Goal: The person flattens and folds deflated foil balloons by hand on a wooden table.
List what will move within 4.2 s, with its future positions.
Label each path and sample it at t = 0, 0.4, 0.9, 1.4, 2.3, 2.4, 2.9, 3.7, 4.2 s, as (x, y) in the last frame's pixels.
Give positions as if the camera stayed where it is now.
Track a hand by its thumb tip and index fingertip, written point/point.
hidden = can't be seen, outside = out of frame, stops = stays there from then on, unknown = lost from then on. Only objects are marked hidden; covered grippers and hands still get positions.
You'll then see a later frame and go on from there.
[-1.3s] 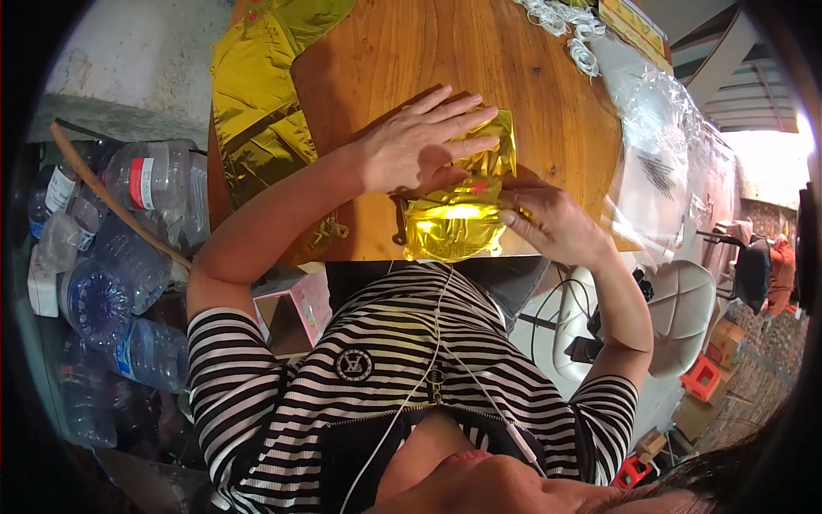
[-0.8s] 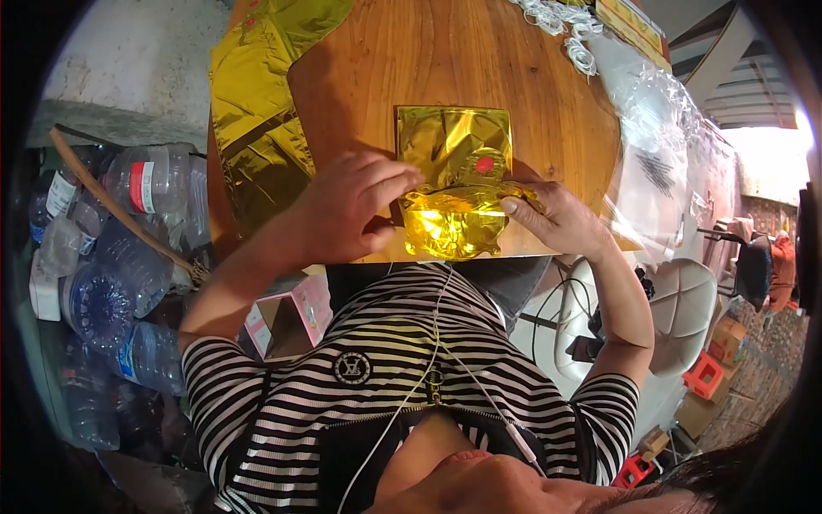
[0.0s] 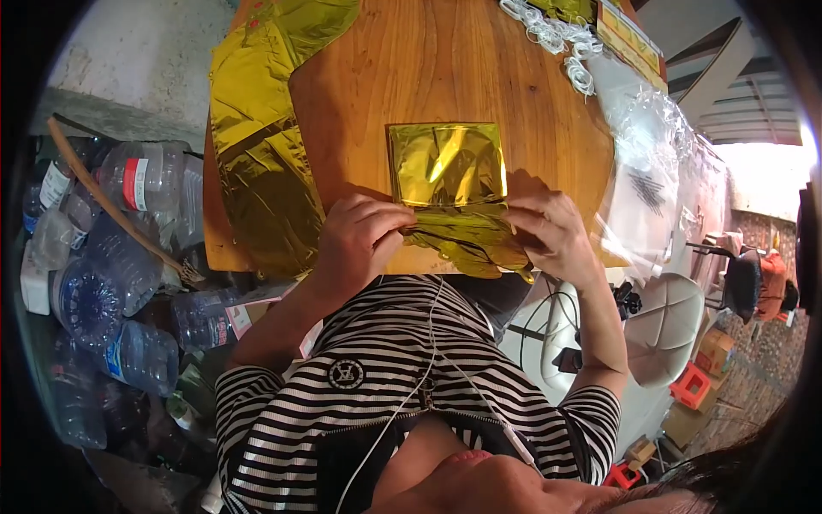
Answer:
left hand: (393, 233)/(406, 219) (387, 237)/(406, 223) (397, 245)/(412, 224) (402, 259)/(418, 243) (419, 229)/(400, 188) (419, 229)/(400, 185) (422, 219)/(400, 166) (461, 275)/(476, 210) (456, 272)/(474, 210)
right hand: (515, 250)/(508, 214) (510, 245)/(495, 229) (508, 247)/(492, 231) (505, 253)/(502, 238) (492, 219)/(507, 172) (492, 218)/(507, 171) (496, 215)/(489, 194) (495, 215)/(501, 181) (494, 214)/(510, 188)

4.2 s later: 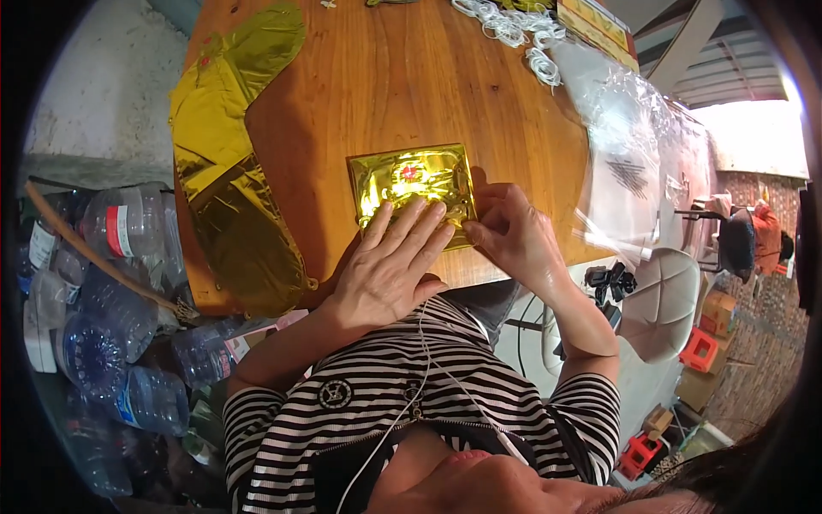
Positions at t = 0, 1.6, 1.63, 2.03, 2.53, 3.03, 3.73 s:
right hand: (469, 225)/(484, 196) (446, 269)/(454, 200) (446, 268)/(454, 200) (471, 287)/(462, 237) (479, 239)/(468, 192) (434, 179)/(440, 142) (462, 207)/(450, 157)

